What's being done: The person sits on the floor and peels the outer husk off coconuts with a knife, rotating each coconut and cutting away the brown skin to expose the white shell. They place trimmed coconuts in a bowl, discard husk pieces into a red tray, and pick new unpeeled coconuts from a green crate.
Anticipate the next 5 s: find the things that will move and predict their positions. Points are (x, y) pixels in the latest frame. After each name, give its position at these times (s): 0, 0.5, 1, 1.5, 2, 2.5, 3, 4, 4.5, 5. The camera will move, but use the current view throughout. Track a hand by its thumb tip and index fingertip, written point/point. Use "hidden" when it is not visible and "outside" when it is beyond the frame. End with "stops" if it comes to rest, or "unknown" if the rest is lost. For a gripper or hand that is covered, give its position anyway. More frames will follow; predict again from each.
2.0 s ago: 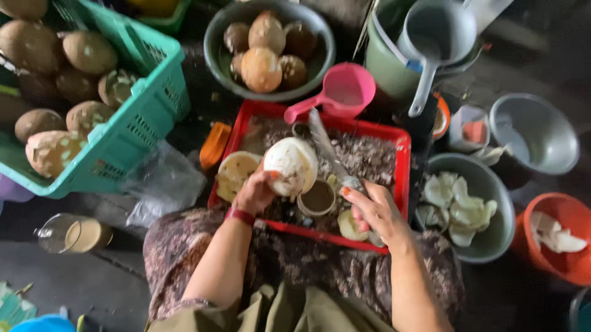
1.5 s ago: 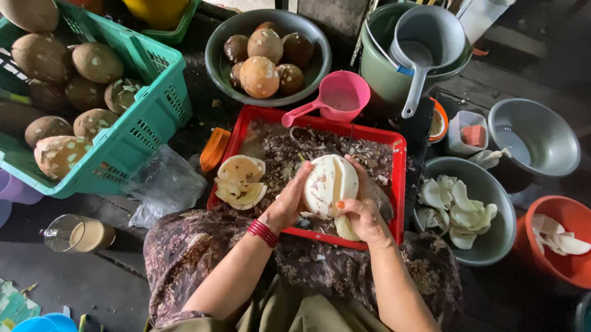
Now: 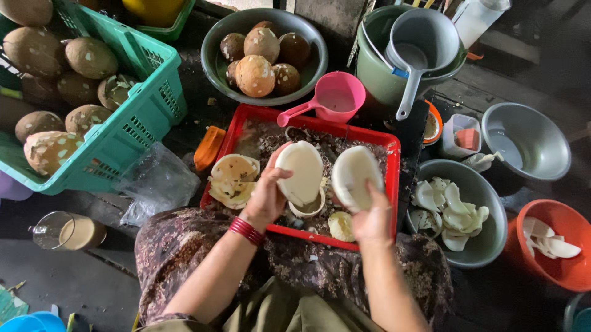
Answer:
white peeled coconut flesh: (299, 172) (303, 181) (307, 187) (305, 187) (293, 198) (274, 156) (295, 110) (328, 101) (389, 179) (471, 234)
white coconut flesh half: (356, 178) (323, 185) (323, 186) (331, 185) (338, 197) (348, 103) (355, 119) (370, 156) (383, 186) (468, 236)
left hand: (290, 175)/(294, 146) (295, 175)/(299, 155) (297, 176)/(304, 157) (308, 204)/(305, 168) (291, 207)/(298, 175) (272, 143)/(268, 127) (296, 105)/(288, 84) (333, 101)/(326, 79) (359, 177)/(354, 155) (249, 157)/(242, 143)
right hand: (365, 183)/(362, 169) (335, 185)/(339, 169) (329, 190)/(336, 171) (325, 200)/(325, 180) (345, 203)/(339, 186) (357, 108)/(362, 91) (339, 107)/(340, 100) (375, 157)/(379, 153) (398, 189)/(385, 178) (476, 217)/(465, 208)

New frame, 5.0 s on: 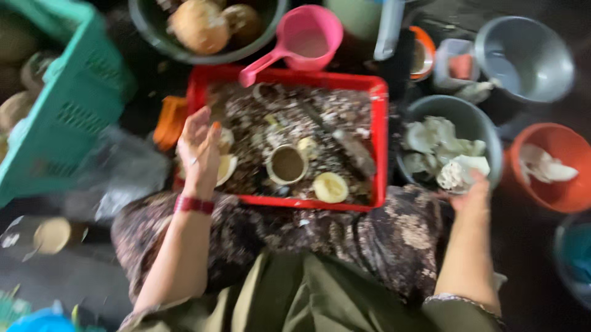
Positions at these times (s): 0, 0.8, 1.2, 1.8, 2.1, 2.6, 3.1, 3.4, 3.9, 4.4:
knife with grey handle: (340, 136) (336, 136) (337, 131) (333, 132) (333, 132) (333, 132) (333, 132) (333, 132) (339, 132) (322, 128)
white peeled coconut flesh: (464, 172) (428, 167) stops
orange-tan coconut: (199, 26) (199, 26) (199, 26) (202, 23) (172, 3) (252, 74) (291, 159) stops
left hand: (217, 127)/(206, 111) (200, 137)/(192, 123) (217, 125)/(213, 112) (233, 50)/outside outside (233, 92)/(237, 60) (297, 190)/(269, 135) (305, 183)/(284, 131) stops
right hand: (470, 155)/(458, 147) (351, 157)/(345, 150) (344, 166)/(341, 143) (347, 172)/(349, 165) (340, 163)/(346, 147) (330, 152)/(327, 146) (318, 145)/(318, 142) (337, 154)/(342, 135) (351, 152)/(346, 128) (336, 121)/(326, 107)

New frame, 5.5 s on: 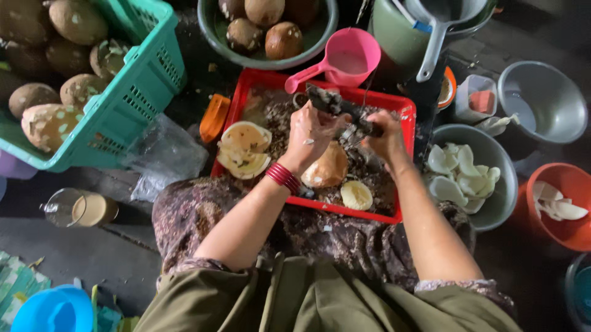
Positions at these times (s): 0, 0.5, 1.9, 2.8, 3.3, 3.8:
knife with grey handle: (351, 115) (398, 110) (359, 158) (354, 164) (338, 172) (337, 158)
left hand: (345, 119)/(333, 97) (313, 107)/(311, 106) (331, 189)/(313, 138) (325, 193)/(312, 141) (327, 189)/(313, 140) (330, 188)/(313, 140)
right hand: (360, 136)/(359, 119) (400, 113)/(389, 101) (356, 147)/(354, 141) (349, 156)/(346, 156) (328, 178)/(343, 145) (334, 160)/(337, 142)

